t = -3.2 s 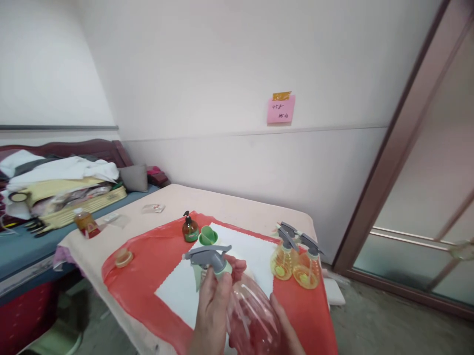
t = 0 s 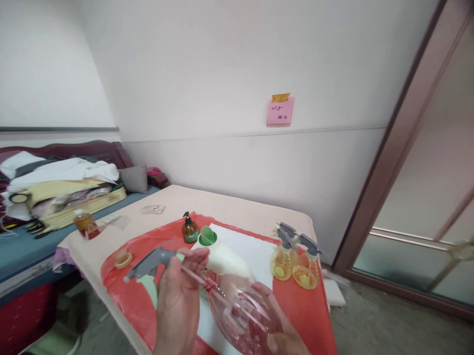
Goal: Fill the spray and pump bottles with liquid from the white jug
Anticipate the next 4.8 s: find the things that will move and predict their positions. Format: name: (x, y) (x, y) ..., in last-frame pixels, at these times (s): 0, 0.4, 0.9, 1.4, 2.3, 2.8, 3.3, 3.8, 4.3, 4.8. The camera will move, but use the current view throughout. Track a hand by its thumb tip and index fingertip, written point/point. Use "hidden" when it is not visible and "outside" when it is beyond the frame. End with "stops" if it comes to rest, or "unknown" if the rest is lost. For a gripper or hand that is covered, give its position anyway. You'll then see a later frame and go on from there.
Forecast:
pink transparent bottle: (243, 313) (260, 279) (240, 237) (223, 222) (210, 212) (242, 241) (248, 286) (238, 295) (239, 302) (235, 303)
gray spray head with mint trigger: (153, 263) (90, 276) (96, 266) (92, 267) (94, 266) (108, 262) (103, 273) (162, 264) (177, 262) (170, 262)
left hand: (175, 254)/(189, 254) (118, 254)/(137, 253) (131, 249)/(147, 249) (129, 250)/(145, 249) (130, 250)/(146, 249) (141, 248)/(156, 248) (133, 254)/(151, 252) (180, 258)/(201, 253) (197, 262)/(213, 260) (192, 259)/(207, 259)
right hand: (277, 343)/(258, 288) (279, 287)/(270, 261) (249, 237)/(252, 217) (221, 218)/(228, 199) (203, 205)/(210, 188) (255, 238)/(259, 228) (268, 282)/(259, 266) (259, 308)/(255, 277) (266, 289)/(245, 289) (260, 298)/(244, 283)

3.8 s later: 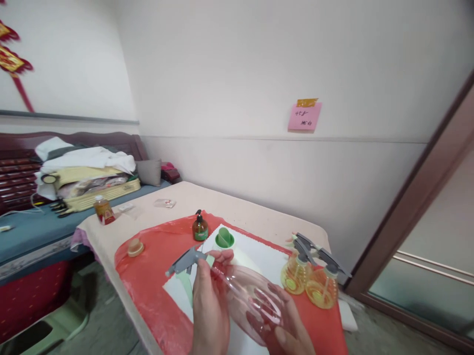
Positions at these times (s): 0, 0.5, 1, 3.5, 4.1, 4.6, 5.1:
pink transparent bottle: (254, 303) (256, 311) (253, 311) hidden (188, 235) stops
gray spray head with mint trigger: (186, 261) (200, 260) (193, 260) hidden (184, 219) stops
left hand: (201, 257)/(219, 254) (218, 263)/(231, 263) (213, 260)/(226, 261) unknown
right hand: (281, 322)/(272, 287) (286, 302)/(260, 297) (281, 311)/(260, 292) unknown

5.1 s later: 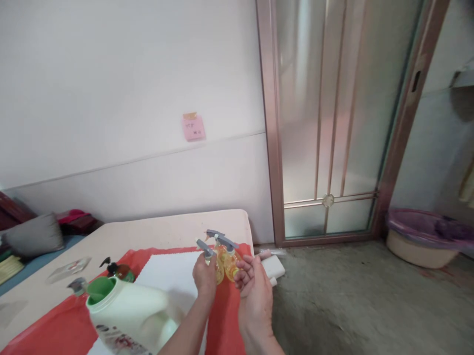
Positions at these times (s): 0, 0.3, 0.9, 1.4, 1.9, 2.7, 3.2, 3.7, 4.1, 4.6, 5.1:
yellow ribbed bottle: (216, 270) (202, 284) outside outside outside outside (172, 301) (149, 268) (118, 261) (98, 261) (155, 267)
gray spray head with pale yellow trigger: (205, 248) (157, 276) (61, 331) outside outside outside outside outside outside outside outside
left hand: (215, 253)/(212, 255) (183, 275)/(179, 267) (87, 329)/(109, 319) (60, 339)/(75, 338) (54, 337)/(70, 334) (31, 345)/(58, 336) outside outside outside outside outside
right hand: (257, 256)/(246, 258) (241, 261)/(237, 258) (160, 311)/(131, 333) (157, 332)/(151, 317) (158, 321)/(129, 344) (147, 345)/(148, 319) (163, 304)/(175, 286) (126, 274)/(147, 251) (87, 269)/(109, 238) (57, 273)/(76, 243) (137, 263)/(155, 251)

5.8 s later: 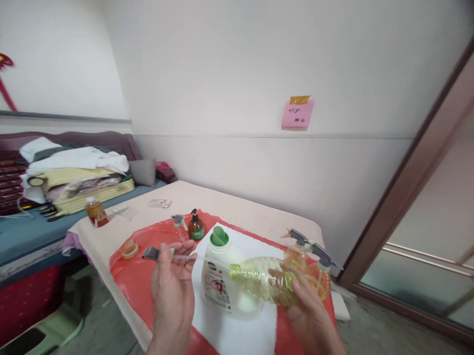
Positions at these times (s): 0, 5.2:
yellow ribbed bottle: (267, 280) (164, 248)
gray spray head with pale yellow trigger: (154, 253) (160, 229)
left hand: (165, 242)/(178, 245) (173, 282)/(163, 268)

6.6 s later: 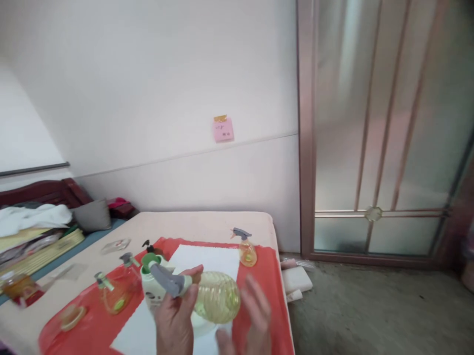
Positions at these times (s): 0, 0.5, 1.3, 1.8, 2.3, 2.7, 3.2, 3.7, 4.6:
yellow ribbed bottle: (215, 297) (184, 331) (170, 332) (167, 332) (201, 305) (197, 265) (172, 242) (154, 237) (205, 295)
gray spray head with pale green nozzle: (168, 280) (119, 300) (100, 309) (95, 312) outside (15, 350) (45, 335) (41, 338) (52, 338)
left hand: (194, 280)/(192, 270) (138, 290)/(150, 292) (123, 295)/(131, 300) (121, 296)/(130, 300) (23, 327)/(50, 322) (36, 319)/(61, 315) (67, 304)/(87, 304) (60, 308)/(83, 307) (74, 307)/(97, 304)
right hand: (223, 325)/(240, 292) (193, 300)/(176, 311) (185, 305)/(165, 323) (176, 321)/(174, 306) (201, 293)/(202, 284) (191, 262)/(201, 247) (156, 242)/(171, 224) (132, 236)/(146, 220) (207, 288)/(214, 275)

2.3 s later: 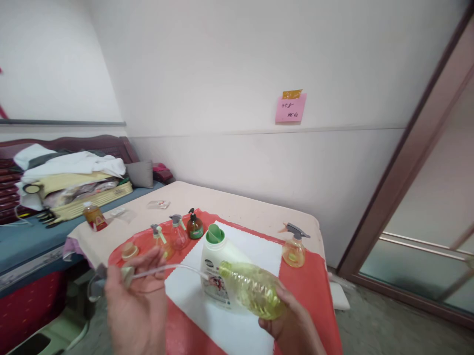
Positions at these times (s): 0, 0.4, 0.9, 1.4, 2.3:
yellow ribbed bottle: (256, 290) (259, 250) (239, 219) (222, 209) (263, 282)
gray spray head with pale green nozzle: (104, 282) (113, 274) (130, 267) (127, 268) (135, 272)
left hand: (122, 259)/(141, 261) (128, 253)/(146, 256) (148, 248)/(161, 253) (142, 249)/(158, 254) (152, 252)/(169, 255)
right hand: (272, 283)/(263, 271) (271, 249)/(272, 234) (236, 216)/(245, 200) (210, 202)/(219, 189) (284, 283)/(281, 268)

